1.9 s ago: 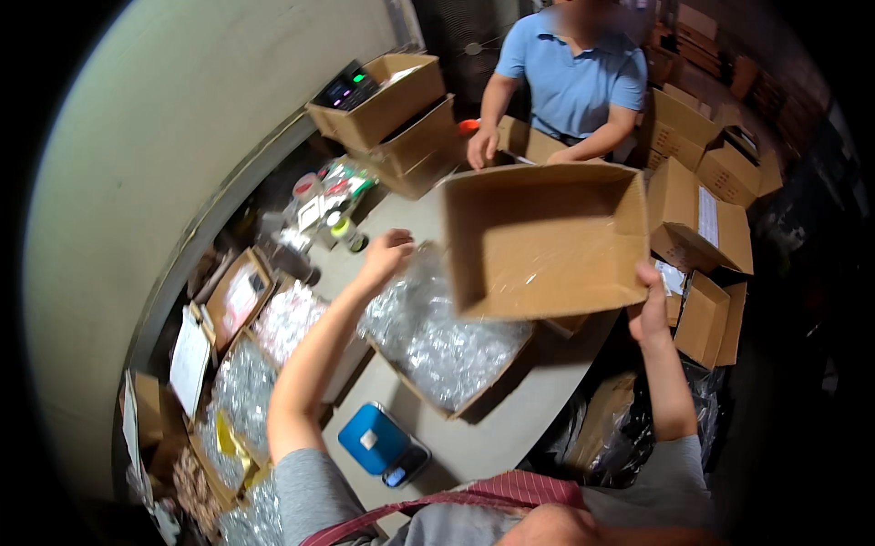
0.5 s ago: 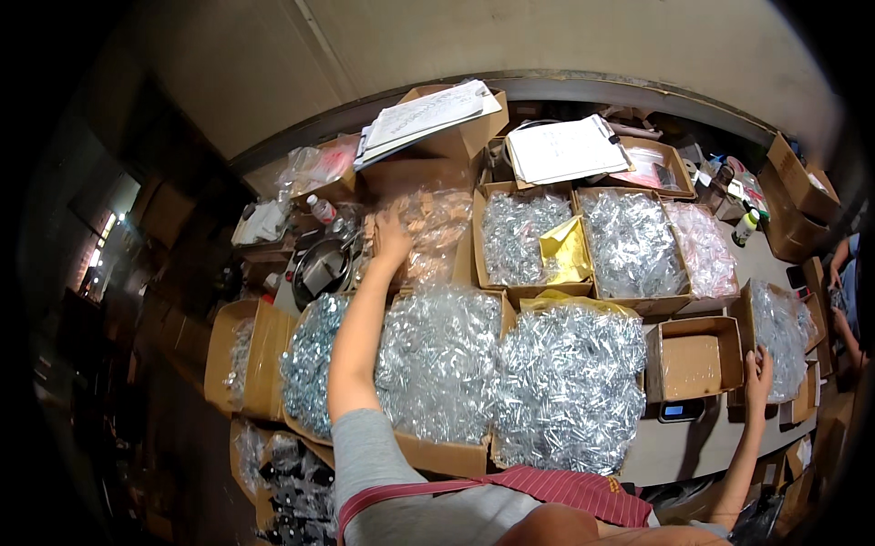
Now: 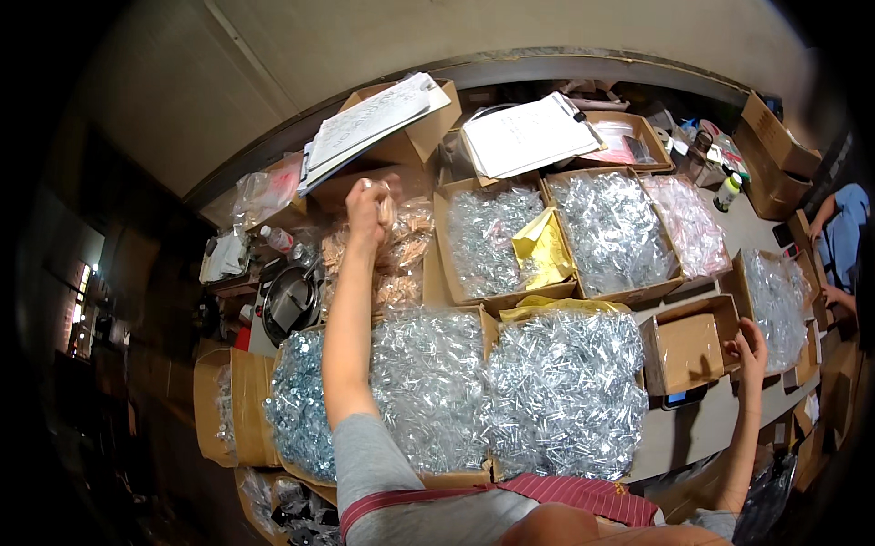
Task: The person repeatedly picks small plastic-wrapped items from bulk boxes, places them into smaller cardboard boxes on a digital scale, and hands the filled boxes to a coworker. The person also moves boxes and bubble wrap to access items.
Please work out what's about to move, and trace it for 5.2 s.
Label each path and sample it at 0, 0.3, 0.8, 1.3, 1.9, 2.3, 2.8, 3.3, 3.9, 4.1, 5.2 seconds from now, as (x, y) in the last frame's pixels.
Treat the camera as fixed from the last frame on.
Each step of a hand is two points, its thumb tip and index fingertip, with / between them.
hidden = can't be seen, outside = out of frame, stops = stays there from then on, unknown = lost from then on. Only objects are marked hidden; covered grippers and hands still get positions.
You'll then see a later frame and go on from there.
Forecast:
packet of wooden dowels: (383, 212) (435, 237) (483, 263) (550, 323) (651, 357) (659, 365) (659, 365) hidden hidden hidden hidden
small packet of screws: hidden hidden (503, 243) (584, 303) (683, 345) hidden hidden hidden hidden hidden hidden
small packet of metal fittings: hidden hidden (623, 242) (625, 248) (686, 361) (686, 361) (686, 361) hidden hidden hidden hidden
small packet of white parts: hidden hidden hidden hidden (694, 240) (703, 272) hidden hidden hidden hidden hidden
flat clear hardware packet: hidden hidden hidden hidden hidden hidden (774, 272) (695, 346) (705, 346) (705, 346) hidden
bunch of silver hardware packets: hidden hidden hidden hidden hidden hidden hidden (569, 362) (689, 393) (683, 393) (597, 445)
left hand: (391, 187)/(388, 183) (458, 229)/(450, 224) (517, 214)/(512, 221) (593, 279)/(590, 280) (700, 319)/(684, 318) (679, 346)/(666, 323) (614, 375)/(611, 362) (597, 360)/(581, 355) (458, 401)/(430, 395) (436, 427)/(420, 431) (375, 444)/(354, 438)
right hand: (740, 336)/(742, 321) (723, 326)/(723, 309) (626, 246)/(629, 234) (624, 251)/(625, 242) (696, 240)/(701, 230) (715, 263)/(708, 254) (778, 262)/(774, 261) (690, 341)/(683, 329) (681, 368)/(666, 364) (673, 369)/(663, 364) (588, 424)/(581, 421)

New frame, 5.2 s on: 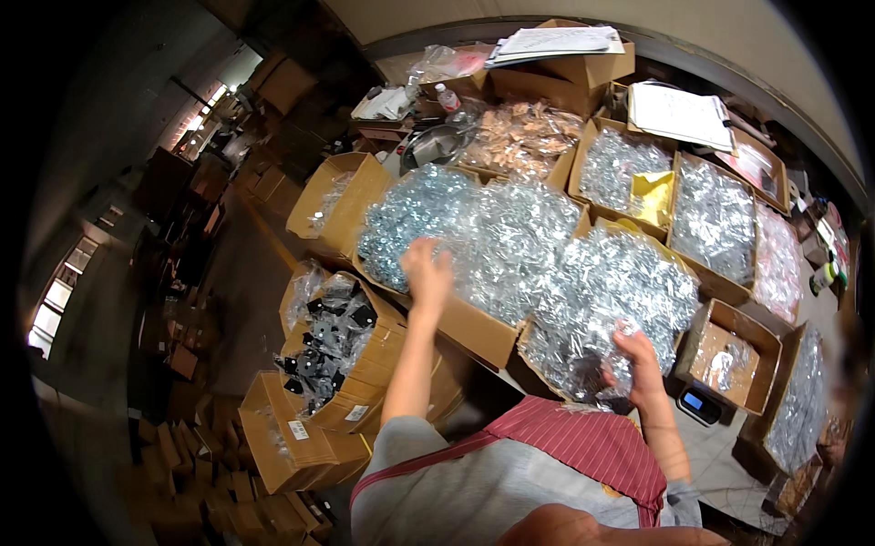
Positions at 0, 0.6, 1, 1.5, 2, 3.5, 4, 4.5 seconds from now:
bunch of silver hardware packets: (614, 362) (551, 339) (530, 323) (538, 318) (564, 323) hidden hidden (706, 390)
packet of bluish washers: (420, 255) (499, 293) hidden hidden hidden hidden hidden hidden
clear bag of pale parts: hidden hidden hidden hidden hidden (310, 305) (305, 295) (460, 353)
left hand: (447, 262)/(434, 247) (479, 284)/(481, 279) (289, 241)/(282, 235) (319, 210)/(316, 211) (514, 242)/(511, 204) (303, 299)/(301, 300) (289, 281)/(298, 283) (425, 362)/(444, 319)
right hand: (618, 334)/(613, 332) (562, 328)/(553, 328) (534, 300)/(534, 307) (538, 298)/(537, 303) (569, 313)/(557, 275) (685, 407)/(694, 394) (655, 411)/(675, 400) (467, 387)/(477, 356)

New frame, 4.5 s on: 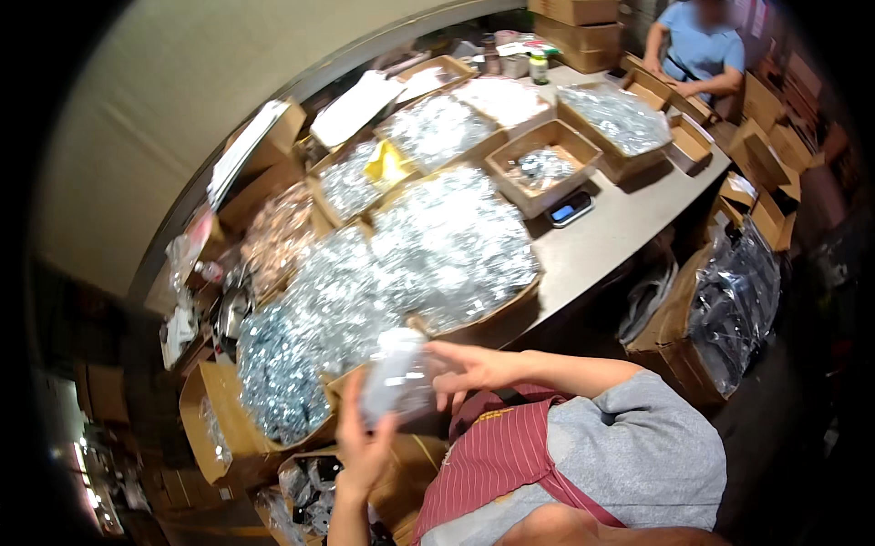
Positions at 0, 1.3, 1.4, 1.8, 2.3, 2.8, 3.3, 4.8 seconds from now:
left hand: (391, 416)/(360, 374) outside outside outside outside outside outside/(341, 545) outside
right hand: (436, 386)/(413, 368) (483, 356)/(475, 356) (460, 381)/(452, 382) (376, 493)/(365, 498) outside (363, 542)/outside outside/(350, 544) (329, 524)/(319, 521)

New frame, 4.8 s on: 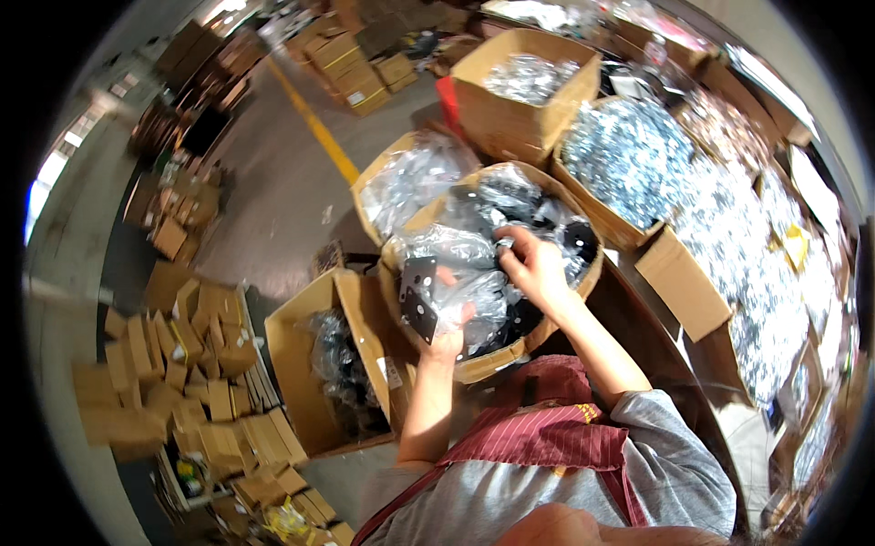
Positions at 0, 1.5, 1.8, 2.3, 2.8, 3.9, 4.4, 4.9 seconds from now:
shallow taped cardboard tray: (800, 385) (800, 385) (800, 385) (800, 385) (800, 385) (800, 385) (797, 381) (815, 408)
bunch of silver hardware packets: hidden (804, 377) (804, 377) (804, 377) (804, 377) (804, 377) (804, 377) (817, 389)
clear bag of pale parts: hidden (807, 395) (807, 395) (807, 395) (807, 395) (807, 395) (807, 395) (811, 415)
bunch of bagged black brackets: (435, 296) (777, 353) (767, 348) (795, 348) (789, 430) (809, 356) (800, 342) (813, 345)
bagged black metal leg: (500, 248) (777, 401) (782, 403) (804, 410) (817, 431) hidden hidden hidden
left hand: (444, 310)/(431, 267) (784, 373)/(794, 363) (776, 383)/(780, 366) (801, 372)/(802, 358) (792, 441)/(805, 430) (817, 352)/(817, 342) (805, 330)/(809, 323) (816, 343)/(818, 332)
right hand: (507, 250)/(502, 235) (786, 414)/(782, 388) (784, 409)/(784, 402) (810, 425)/(816, 402) (812, 439)/(824, 418) (826, 444)/(828, 433) (795, 405)/(786, 406) (799, 451)/(798, 440)

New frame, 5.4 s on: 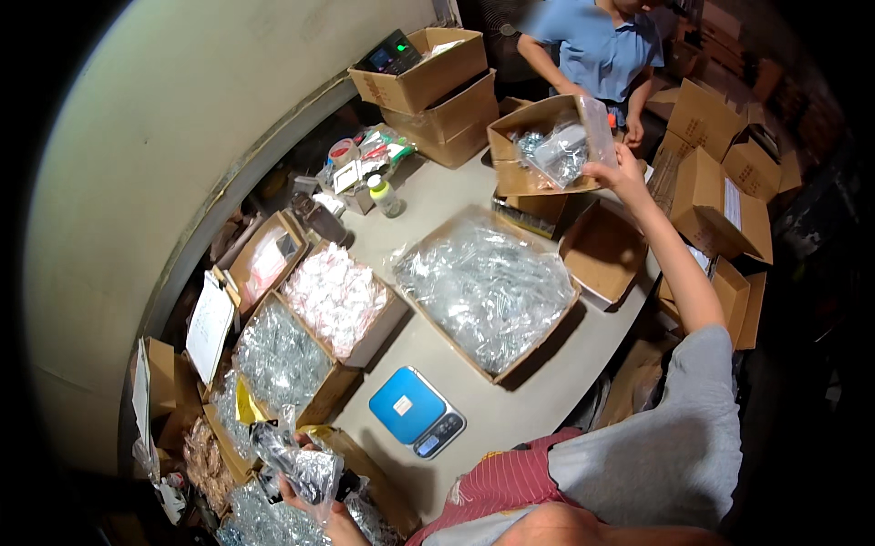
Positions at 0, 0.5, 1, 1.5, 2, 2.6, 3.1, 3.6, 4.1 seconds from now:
shallow taped cardboard tray: (550, 146) (565, 141) (653, 146) (498, 270) (394, 388) (391, 403) stops
bunch of silver hardware packets: (539, 147) (540, 185) hidden hidden hidden hidden hidden hidden hidden
clear bag of pale parts: (563, 150) (542, 176) hidden hidden hidden hidden hidden hidden hidden
bunch of bagged black brackets: (304, 467) (391, 274) (540, 179) stops
packet of wooden dowels: hidden hidden hidden hidden hidden (203, 462) (221, 437) (224, 430) hidden
bunch of small clear hardware packets: hidden hidden hidden hidden hidden hidden hidden (230, 423) (262, 349)
left hand: (278, 471)/(293, 436) (370, 262)/(395, 254) (543, 160)/(543, 168) (365, 290)/(354, 274) (252, 473)/(238, 464) (212, 458)/(200, 456) (220, 424)/(218, 431) (218, 413)/(221, 416) (248, 335)/(251, 336)
right hand: (586, 168)/(597, 148) (582, 173)/(588, 126) (703, 186)/(697, 183) (610, 268)/(577, 255) (438, 362)/(436, 346) (408, 387)/(406, 370) (446, 426)/(444, 407) (530, 427)/(536, 411) (510, 439)/(508, 430)

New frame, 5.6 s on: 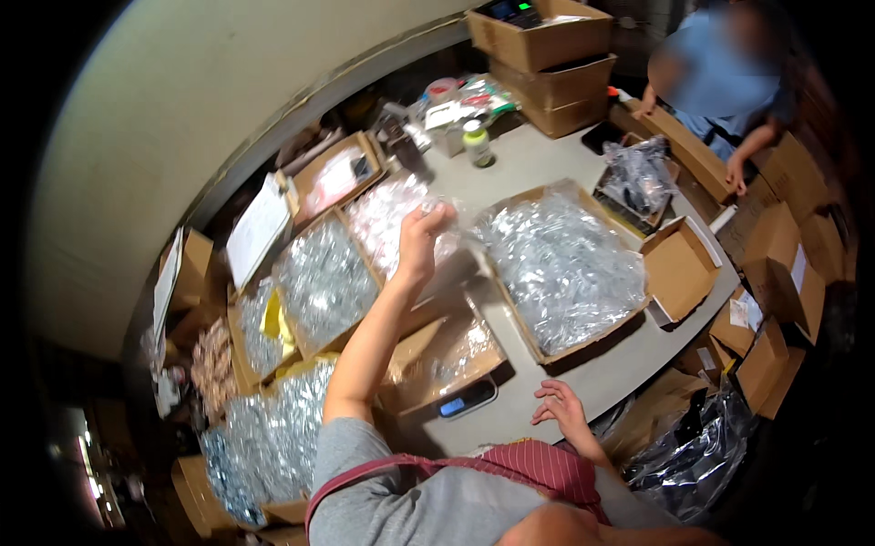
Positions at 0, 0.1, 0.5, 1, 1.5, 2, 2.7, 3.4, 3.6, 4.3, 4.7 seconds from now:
bunch of small clear hardware packets: (458, 232) (454, 309) (433, 365) stops
packet of silver bolts: hidden hidden (275, 393) (262, 443) (247, 453) hidden hidden hidden hidden hidden hidden
packet of bluish washers: hidden hidden hidden hidden hidden (231, 477) (310, 419) (452, 328) stops
left hand: (445, 211)/(454, 216) (444, 283)/(451, 286) (297, 385)/(277, 374) (245, 426)/(249, 423) (239, 435)/(243, 429) (220, 468)/(221, 472) (270, 420)/(278, 422) (180, 465)/(177, 462) (205, 483)/(206, 481) (197, 497)/(199, 498) (173, 484)/(182, 494)
right hand: (549, 400)/(545, 384) (550, 400)/(544, 387) (550, 390)/(545, 377) (566, 382)/(566, 368) (555, 384)/(556, 368) (553, 375)/(561, 361) (541, 385)/(544, 374) (539, 403)/(540, 394) (545, 397)/(548, 389) (510, 403)/(511, 396) (519, 401)/(518, 393)

